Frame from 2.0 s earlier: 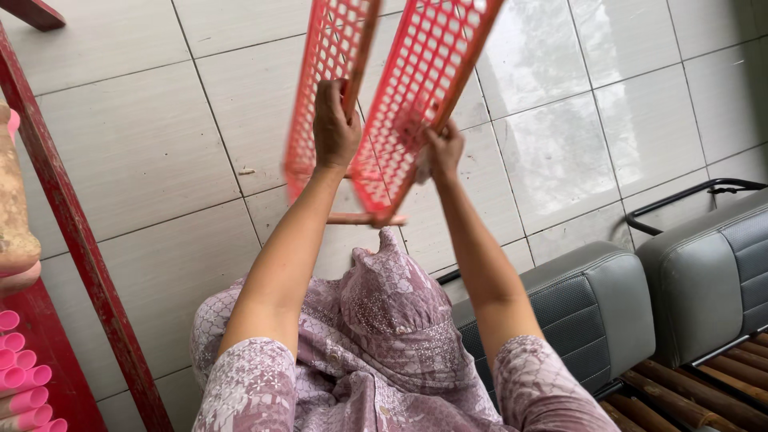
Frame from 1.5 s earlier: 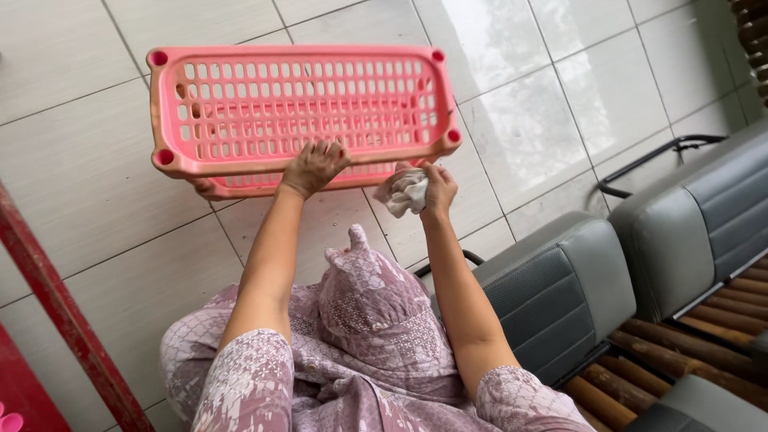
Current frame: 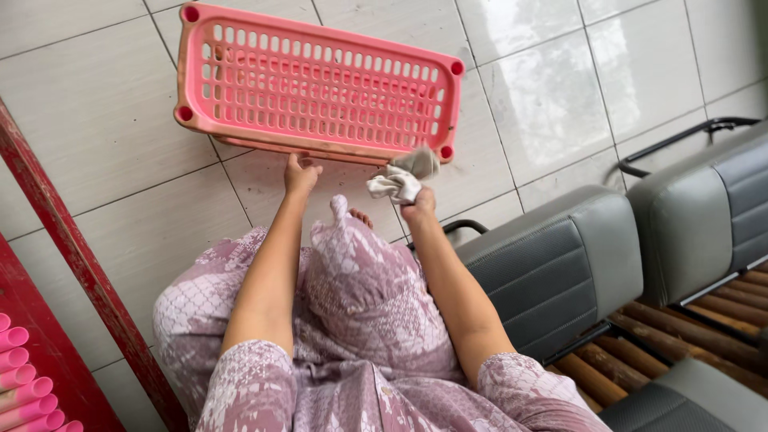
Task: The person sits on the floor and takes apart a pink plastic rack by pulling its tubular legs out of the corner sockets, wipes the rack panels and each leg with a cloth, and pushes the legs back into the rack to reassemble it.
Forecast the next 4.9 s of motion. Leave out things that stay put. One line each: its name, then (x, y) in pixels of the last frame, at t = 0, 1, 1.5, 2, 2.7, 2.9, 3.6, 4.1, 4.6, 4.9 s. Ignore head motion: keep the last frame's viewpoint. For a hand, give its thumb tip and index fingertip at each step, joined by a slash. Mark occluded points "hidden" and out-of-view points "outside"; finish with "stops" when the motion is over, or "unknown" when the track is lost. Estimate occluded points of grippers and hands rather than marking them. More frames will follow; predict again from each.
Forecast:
pink perforated rack panel: (320, 86) (272, 62) (268, 66) (273, 57) (221, 60) (220, 75) (252, 66) (301, 60) (252, 53) (225, 45)
pink rack shelf with tubular legs: (324, 106) (284, 79) (278, 82) (283, 70) (234, 79) (232, 92) (259, 84) (309, 89) (265, 89) (246, 85)
whitish-grey cloth: (402, 178) (186, 15) stops
left hand: (317, 157)/(313, 147) (342, 137)/(361, 152) (327, 128)/(347, 140) (330, 136)/(348, 145) (297, 149)/(311, 152) (303, 136)/(317, 139) (284, 139)/(294, 140) (273, 153)/(267, 150) (307, 101)/(292, 88) (270, 110)/(266, 94)
right hand: (414, 167)/(403, 158) (365, 132)/(366, 135) (341, 147)/(345, 155) (353, 153)/(353, 163) (319, 134)/(322, 139) (309, 157)/(316, 153) (310, 126)/(329, 124) (303, 104)/(296, 113) (383, 89)/(404, 73) (371, 111)/(375, 118)

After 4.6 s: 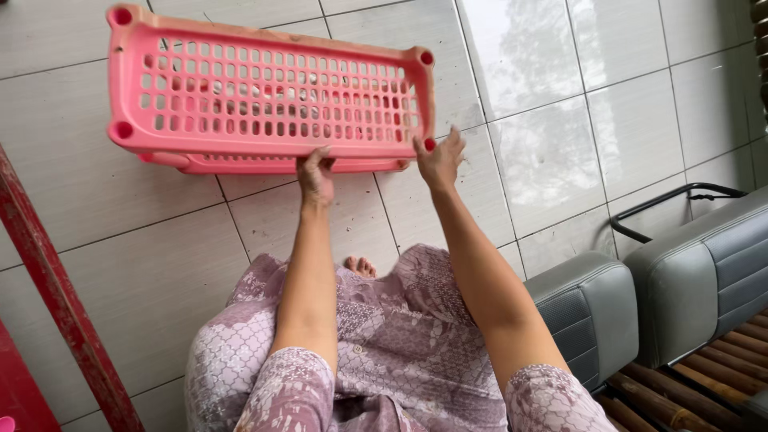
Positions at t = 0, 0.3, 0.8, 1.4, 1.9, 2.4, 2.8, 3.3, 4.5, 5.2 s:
pink perforated rack panel: (276, 94) (249, 82) (246, 90) (234, 96) (258, 86) (228, 104) (231, 107) (287, 93) (368, 15) (247, 76)
pink rack shelf with tubular legs: (286, 130) (266, 123) (264, 110) (254, 108) (241, 115) (250, 118) (248, 115) (290, 107) (284, 119) (289, 139)
left hand: (328, 145)/(314, 129) (290, 151)/(286, 133) (355, 159)/(359, 155) (338, 170)/(336, 161) (371, 181)/(365, 163) (349, 195)/(349, 174) (355, 203)/(353, 183) (315, 192)/(310, 186) (247, 155)/(232, 176) (259, 103)/(232, 88)
right hand: (406, 137)/(428, 123) (390, 156)/(391, 160) (365, 189)/(361, 187) (343, 200)/(334, 195) (303, 195)/(292, 209) (333, 184)/(342, 176) (341, 195)/(346, 187) (339, 196)/(346, 196) (368, 149)/(381, 144) (394, 150)/(403, 157)

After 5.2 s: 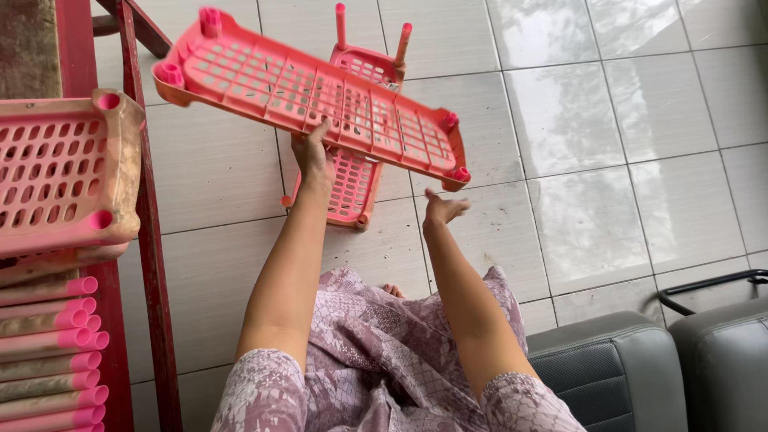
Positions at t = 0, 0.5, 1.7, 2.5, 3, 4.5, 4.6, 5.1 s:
pink perforated rack panel: (322, 102) (269, 63) (366, 80) (359, 92) (306, 92) (407, 121) (401, 121) (375, 127)
whitish-grey cloth: (358, 120) (358, 120) (476, 162) (473, 171) (494, 160) (364, 14) (344, 36) (387, 20)
left hand: (327, 122)/(309, 111) (293, 112)/(275, 98) (359, 138)/(363, 131) (283, 104)/(275, 100) (273, 104)/(267, 98) (347, 115)/(354, 104) (335, 110)/(347, 105) (350, 104)/(347, 106)
right hand: (429, 177)/(437, 185) (356, 157)/(363, 141) (514, 149)/(501, 126) (526, 152)/(507, 148) (528, 131)/(525, 125) (353, 45)/(341, 18) (347, 75)/(327, 54) (380, 67)/(371, 37)

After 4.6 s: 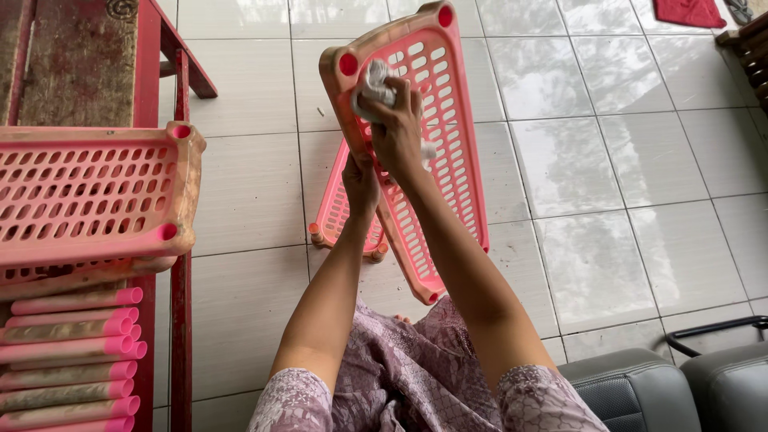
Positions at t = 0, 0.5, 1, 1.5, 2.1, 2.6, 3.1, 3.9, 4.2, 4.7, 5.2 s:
pink perforated rack panel: (422, 162) (400, 166) (410, 155) (378, 131) (367, 128) (451, 131) (436, 144) (491, 181) (499, 172) (505, 181) (494, 147)
whitish-grey cloth: (378, 91) (417, 79) (426, 46) (469, 144) (495, 237) (524, 200) (488, 221) (489, 165) (456, 167) (471, 162) (441, 165)
left hand: (365, 152)/(375, 147) (379, 146)/(376, 148) (390, 153)/(388, 153) (330, 139)/(325, 139) (301, 145)/(299, 148) (417, 158)/(415, 163) (392, 193)/(379, 161) (382, 200)/(384, 166) (386, 176)/(383, 160) (377, 174)/(381, 156) (357, 165)/(365, 154)
right hand: (380, 122)/(364, 105) (411, 114)/(405, 91) (427, 45)/(418, 39) (472, 128)/(471, 125) (510, 196)/(498, 201) (489, 205)/(518, 188) (493, 182)/(494, 178) (463, 159)/(473, 151) (420, 177)/(418, 154) (435, 159)/(441, 146) (408, 190)/(401, 175)

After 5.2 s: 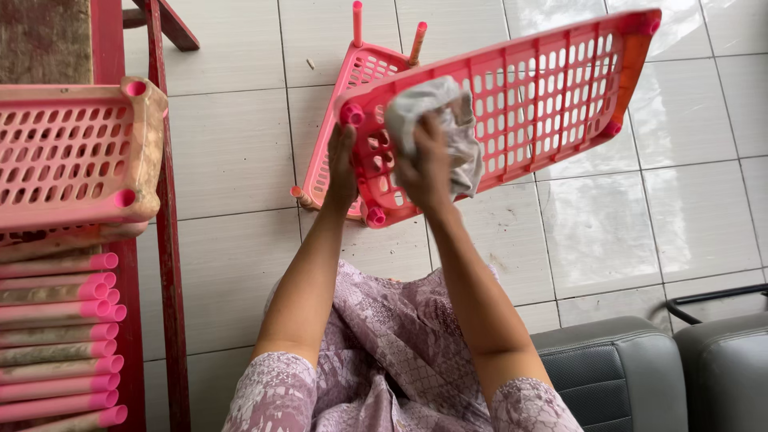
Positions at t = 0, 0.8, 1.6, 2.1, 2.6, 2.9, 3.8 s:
pink perforated rack panel: (498, 110) (416, 86) (443, 91) (450, 127) (427, 171) (417, 174) (416, 163)
whitish-grey cloth: (438, 130) (392, 140) (489, 143) (381, 151) (401, 149) (407, 160) (402, 137)
left hand: (347, 128)/(357, 116) (295, 117)/(301, 99) (307, 118)/(323, 105) (350, 122)/(357, 125) (366, 138)/(363, 143) (360, 135)/(359, 143) (363, 133)/(355, 143)
right hand: (401, 157)/(395, 140) (419, 174)/(412, 169) (498, 134)/(501, 119) (395, 154)/(393, 150) (393, 157)/(396, 147) (404, 153)/(404, 148) (395, 137)/(395, 127)

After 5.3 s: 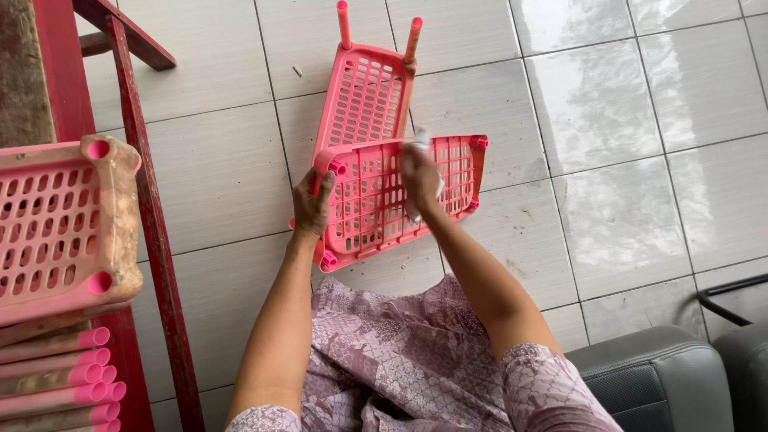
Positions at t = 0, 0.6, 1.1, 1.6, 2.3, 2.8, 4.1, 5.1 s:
pink perforated rack panel: (402, 194) (396, 196) (391, 191) (391, 189) (400, 185) (391, 175) (396, 175) (406, 178)
whitish-grey cloth: (420, 166) (384, 162) (401, 170) (401, 187) (405, 190) (397, 206) (365, 221) (355, 202)
left hand: (332, 175)/(337, 175) (314, 169)/(320, 187) (311, 164)/(322, 176) (307, 162)/(322, 171) (316, 160)/(327, 171) (306, 152)/(324, 161) (308, 155)/(327, 158) (321, 156)/(329, 149)
right hand: (415, 156)/(413, 149) (386, 176)/(389, 167) (380, 177)/(388, 173) (389, 200)/(395, 194) (383, 213)/(387, 200) (386, 233)/(383, 227) (357, 246)/(348, 238) (344, 228)/(335, 208)

